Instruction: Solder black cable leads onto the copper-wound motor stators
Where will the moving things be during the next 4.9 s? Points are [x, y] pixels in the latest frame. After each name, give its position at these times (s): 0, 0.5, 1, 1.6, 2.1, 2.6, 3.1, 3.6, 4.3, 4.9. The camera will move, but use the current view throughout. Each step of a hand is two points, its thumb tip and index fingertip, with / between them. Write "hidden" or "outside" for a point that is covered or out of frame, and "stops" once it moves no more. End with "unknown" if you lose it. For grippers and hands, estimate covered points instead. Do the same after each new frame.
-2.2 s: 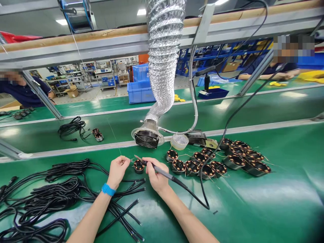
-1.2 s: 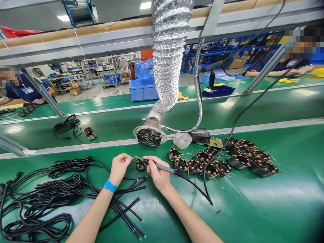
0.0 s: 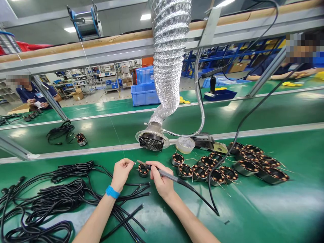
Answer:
grey soldering iron: [163, 173] [162, 173] [155, 176] [145, 172] [153, 173] [165, 173] [169, 172] [169, 172] [146, 174] [146, 176]
left hand: [134, 161]/[134, 164] [135, 161]/[133, 164] [135, 161]/[134, 164] [136, 164]/[135, 168] [136, 163]/[134, 169] [137, 162]/[134, 168] [137, 162]/[134, 167] [136, 162]/[134, 167] [138, 163]/[135, 168] [139, 168]/[134, 171]
right hand: [152, 165]/[145, 165] [153, 165]/[146, 165] [145, 164]/[139, 158] [140, 164]/[134, 156] [146, 163]/[141, 157] [152, 165]/[146, 169] [156, 163]/[148, 166] [156, 164]/[148, 166] [140, 166]/[134, 156] [141, 168]/[134, 160]

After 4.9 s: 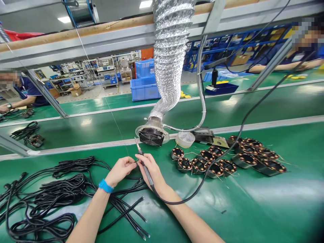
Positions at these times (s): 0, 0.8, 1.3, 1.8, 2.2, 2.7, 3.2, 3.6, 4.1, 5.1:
grey soldering iron: [146, 170] [151, 170] [163, 172] [164, 178] [168, 176] stops
right hand: [141, 163]/[134, 155] [143, 163]/[140, 154] [152, 160]/[147, 159] [153, 168]/[146, 173] [156, 166]/[148, 170] [157, 165]/[149, 169] [155, 166]/[148, 170] [154, 166]/[147, 171] [156, 165]/[148, 170] [157, 164]/[149, 167]

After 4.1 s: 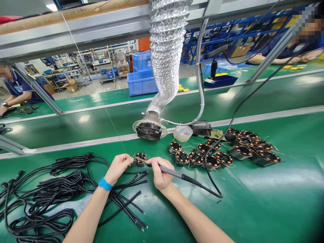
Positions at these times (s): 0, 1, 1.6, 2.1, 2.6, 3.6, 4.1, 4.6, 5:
grey soldering iron: [166, 169] [166, 170] [166, 169] [162, 170] [144, 165] [184, 166] [151, 165] [147, 166] [148, 164]
copper-wound motor stator: [141, 159] [141, 159] [141, 159] [141, 159] [136, 158] [129, 142] stops
copper-wound motor stator: [182, 158] [182, 158] [182, 158] [182, 158] [182, 158] [186, 161] [151, 165] [139, 162] [140, 162]
thin solder wire: [115, 128] [113, 127] [114, 126] [112, 127] [109, 127] [103, 124] [98, 123] [98, 123] [102, 124]
left hand: [135, 158]/[132, 163] [135, 160]/[130, 160] [134, 156]/[131, 161] [134, 154]/[132, 160] [136, 157]/[133, 163] [127, 143]/[126, 144] [134, 176]/[130, 182] [133, 157]/[131, 161] [132, 152]/[131, 158]
right hand: [154, 160]/[145, 164] [154, 159]/[146, 162] [154, 159]/[146, 162] [148, 158]/[142, 158] [139, 160]/[131, 152] [180, 164]/[175, 158] [152, 166]/[143, 162] [140, 166]/[137, 159] [139, 166]/[138, 158]

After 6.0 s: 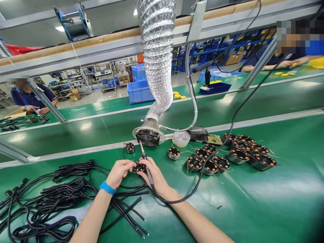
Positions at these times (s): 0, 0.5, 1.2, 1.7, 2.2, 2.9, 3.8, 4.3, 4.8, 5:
grey soldering iron: [148, 170] [148, 172] [148, 169] [145, 169] [147, 170] [144, 179] [144, 173] [155, 172] stops
bundled black cable: [61, 190] [61, 190] [60, 191] [59, 192] [59, 194] [53, 201] [59, 197] stops
left hand: [135, 162]/[136, 167] [135, 166]/[136, 172] [132, 187]/[134, 187] [133, 170]/[134, 171] [133, 169]/[133, 171] [135, 181]/[132, 182] [130, 165]/[128, 169] [129, 162]/[128, 165] stops
right hand: [140, 171]/[138, 163] [140, 171]/[138, 164] [140, 171]/[139, 162] [137, 168]/[135, 163] [136, 168]/[136, 163] [135, 174]/[132, 172] [136, 168]/[133, 165] [145, 166]/[139, 165] stops

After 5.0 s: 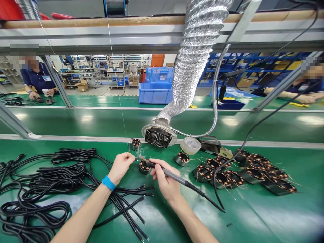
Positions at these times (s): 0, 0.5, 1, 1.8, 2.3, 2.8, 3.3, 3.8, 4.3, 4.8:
grey soldering iron: [169, 173] [169, 174] [166, 173] [147, 165] [159, 170] [168, 172] [175, 169] [171, 169] [175, 169] [172, 169]
right hand: [156, 163]/[149, 161] [157, 164]/[149, 162] [154, 163]/[147, 159] [142, 158]/[135, 150] [149, 158]/[145, 153] [154, 162]/[147, 166] [162, 159]/[153, 162] [157, 160]/[150, 164] [162, 159]/[153, 163] [159, 157]/[152, 158]

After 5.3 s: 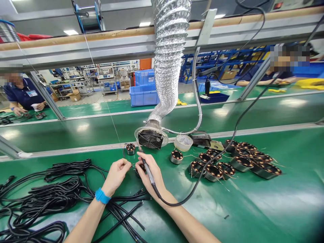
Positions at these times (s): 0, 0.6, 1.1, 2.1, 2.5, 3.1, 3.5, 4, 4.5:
grey soldering iron: [148, 170] [139, 173] [143, 175] [141, 179] [163, 175] [164, 177] [169, 175] [164, 173] [146, 178]
bundled black cable: [52, 192] [52, 193] [53, 192] [60, 192] [58, 191] [58, 191] [58, 191] [58, 191] [40, 200]
left hand: [134, 161]/[129, 169] [133, 167]/[131, 170] stops
right hand: [139, 164]/[136, 154] [136, 167]/[128, 157] [138, 169]/[132, 157] [137, 173]/[129, 162] [149, 161]/[144, 162] [151, 166]/[143, 176] [156, 164]/[146, 172] [152, 162]/[144, 167] [137, 170]/[136, 159]

